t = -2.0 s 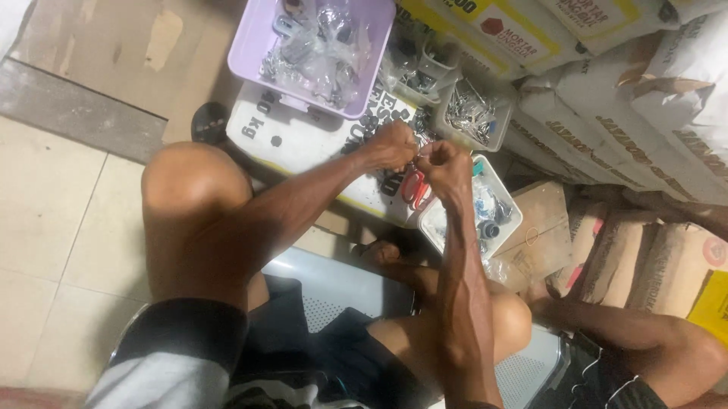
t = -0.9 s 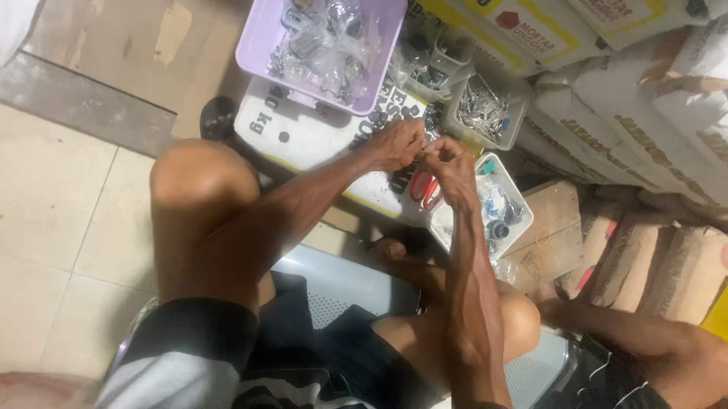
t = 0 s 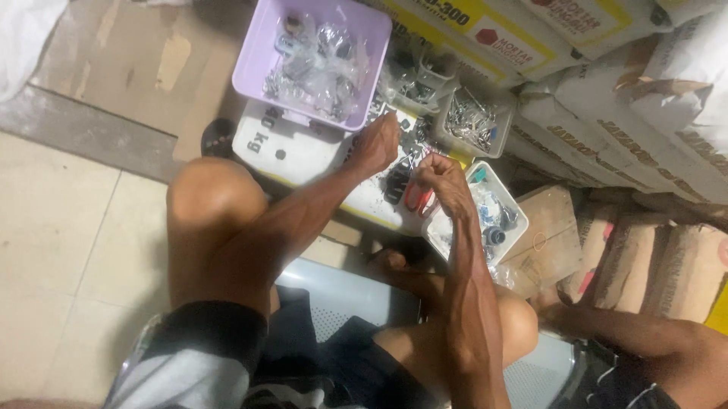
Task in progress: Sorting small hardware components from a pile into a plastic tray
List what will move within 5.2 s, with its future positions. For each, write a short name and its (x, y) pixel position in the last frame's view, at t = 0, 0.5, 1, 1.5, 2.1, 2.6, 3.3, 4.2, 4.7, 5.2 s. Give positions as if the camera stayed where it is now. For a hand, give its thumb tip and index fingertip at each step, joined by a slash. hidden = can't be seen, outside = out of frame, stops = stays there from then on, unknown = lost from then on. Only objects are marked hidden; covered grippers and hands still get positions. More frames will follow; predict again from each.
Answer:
small silver screw: hidden hidden (416, 130) (447, 149) (432, 158) (436, 158) hidden hidden hidden hidden
small silver screw: hidden hidden hidden hidden hidden hidden hidden (459, 156) (436, 162) (431, 156)
left hand: (397, 128)/(395, 132) (392, 141)/(387, 135) (422, 140)/(416, 123) (449, 132)/(443, 135) (440, 151)/(435, 151) (424, 169)/(427, 165) (401, 152)/(400, 152) (439, 160)/(443, 159) (426, 167)/(422, 169) (427, 146)/(421, 152)
right hand: (415, 174)/(418, 175) (429, 146)/(436, 148) (423, 140)/(424, 141) (452, 156)/(448, 158) (436, 161)/(435, 164) (432, 163)/(433, 163) (418, 171)/(419, 168) (463, 153)/(466, 145) (430, 170)/(431, 163) (426, 160)/(432, 156)

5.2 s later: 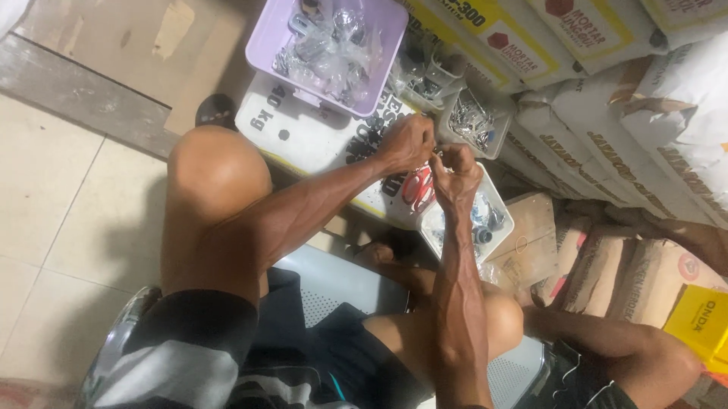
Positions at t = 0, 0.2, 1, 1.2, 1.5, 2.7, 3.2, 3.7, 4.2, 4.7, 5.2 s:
small silver screw: hidden hidden hidden hidden (445, 146) (428, 143) (424, 157) hidden hidden hidden hidden
left hand: (432, 141)/(426, 146) (403, 134)/(402, 130) (395, 156)/(392, 152) (400, 153)/(398, 148) (441, 150)/(437, 149) (423, 144)/(422, 142) (421, 151)/(417, 150) (395, 144)/(394, 149) (400, 152)/(396, 153) (392, 142)/(390, 146) (397, 144)/(393, 144)
right hand: (432, 154)/(439, 151) (428, 162)/(437, 157) (411, 137)/(411, 139) (423, 138)/(420, 143) (465, 140)/(450, 140) (436, 153)/(438, 150) (418, 160)/(426, 166) (423, 165)/(425, 164) (404, 137)/(416, 118) (410, 140)/(425, 122) (424, 129)/(424, 120)

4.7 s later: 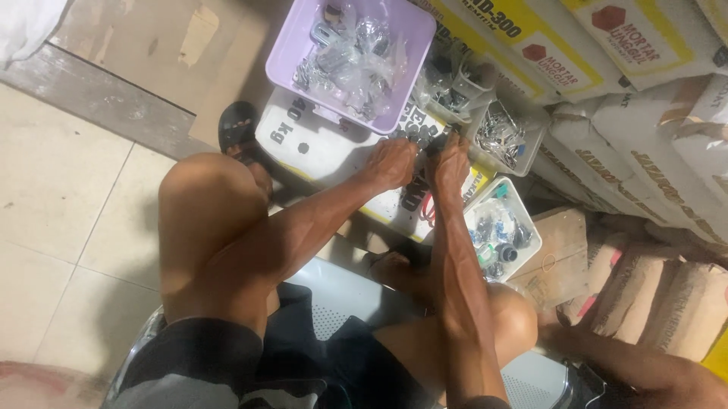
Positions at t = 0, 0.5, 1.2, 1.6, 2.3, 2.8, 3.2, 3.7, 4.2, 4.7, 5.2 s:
small silver screw: hidden hidden hidden (469, 166) (489, 165) (497, 176) (471, 180) (470, 170) hidden hidden hidden
left hand: (411, 158)/(409, 161) (417, 159)/(413, 159) (420, 161)/(416, 167) (463, 170)/(462, 168) (466, 172)/(458, 180) (475, 182)/(465, 189) (465, 182)/(456, 186) (470, 170)/(466, 159) (429, 166)/(431, 157) (405, 177)/(409, 173) (416, 181)/(420, 168)
right hand: (431, 152)/(448, 134) (447, 142)/(447, 132) (439, 159)/(442, 156) (480, 161)/(487, 153) (495, 171)/(505, 167) (512, 178)/(516, 171) (479, 177)/(488, 177) (478, 173)/(482, 174) (446, 178)/(440, 185) (468, 182)/(469, 176) (462, 181)/(462, 178)

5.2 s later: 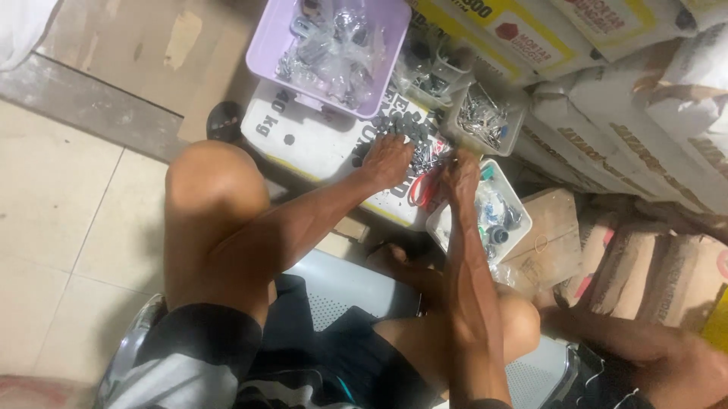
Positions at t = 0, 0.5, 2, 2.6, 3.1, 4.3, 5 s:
small silver screw: hidden (446, 155) (460, 141) hidden hidden hidden hidden
left hand: (402, 164)/(406, 152) (438, 160)/(435, 158) (451, 137)/(458, 138) (414, 137)/(415, 137) (390, 172)/(391, 167) (436, 155)/(432, 158) (446, 143)/(442, 142)
right hand: (449, 164)/(449, 162) (446, 165)/(456, 158) (465, 150)/(465, 141) (436, 166)/(440, 160) (434, 176)/(435, 170) (445, 156)/(449, 153) (449, 148)/(452, 139)

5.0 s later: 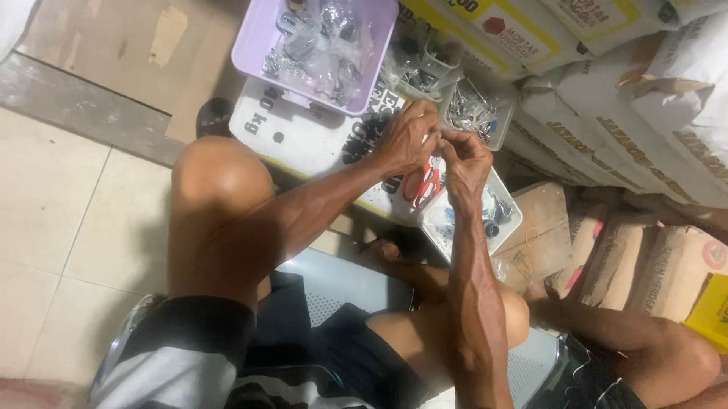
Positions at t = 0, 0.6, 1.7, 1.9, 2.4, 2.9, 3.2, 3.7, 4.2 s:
small silver screw: hidden (433, 151) (434, 150) (428, 137) (420, 148) (426, 143) (425, 154) hidden hidden
left hand: (436, 136)/(432, 134) (401, 123)/(400, 125) (422, 151)/(427, 149) (415, 142)/(410, 147) (402, 158)/(403, 168) (421, 144)/(416, 142) (418, 143)/(416, 143) (391, 136)/(387, 135) (375, 158)/(376, 158)
right hand: (438, 141)/(442, 131) (431, 153)/(435, 146) (437, 153)/(438, 146) (434, 144)/(435, 134) (408, 154)/(407, 147) (424, 151)/(427, 151) (424, 161)/(429, 159) (426, 164)/(428, 160) (419, 157)/(411, 151)

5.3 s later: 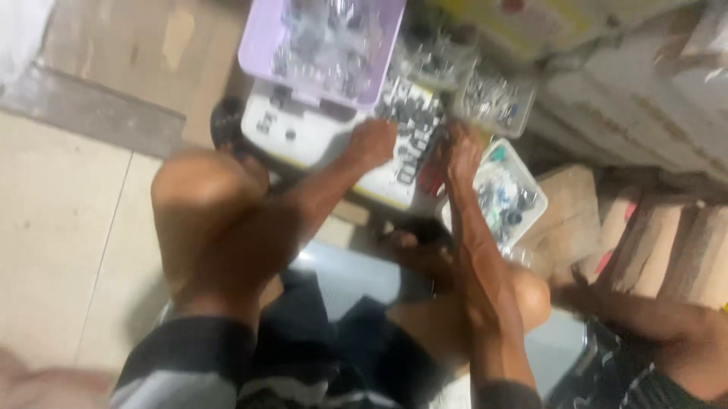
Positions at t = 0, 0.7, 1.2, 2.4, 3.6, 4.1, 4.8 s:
small silver screw: hidden (448, 123) (434, 139) (434, 134) (439, 141) (431, 135) (448, 127)
left hand: (389, 139)/(384, 144) (409, 127)/(400, 140) (411, 126)/(408, 132) (430, 135)/(435, 138) (403, 135)/(410, 136) (401, 123)/(408, 119) (417, 125)/(419, 121)
right hand: (443, 141)/(446, 131) (446, 126)/(447, 124) (434, 147)/(435, 138) (437, 142)/(438, 135) (434, 150)/(429, 149) (432, 140)/(429, 136) (455, 131)/(451, 130)

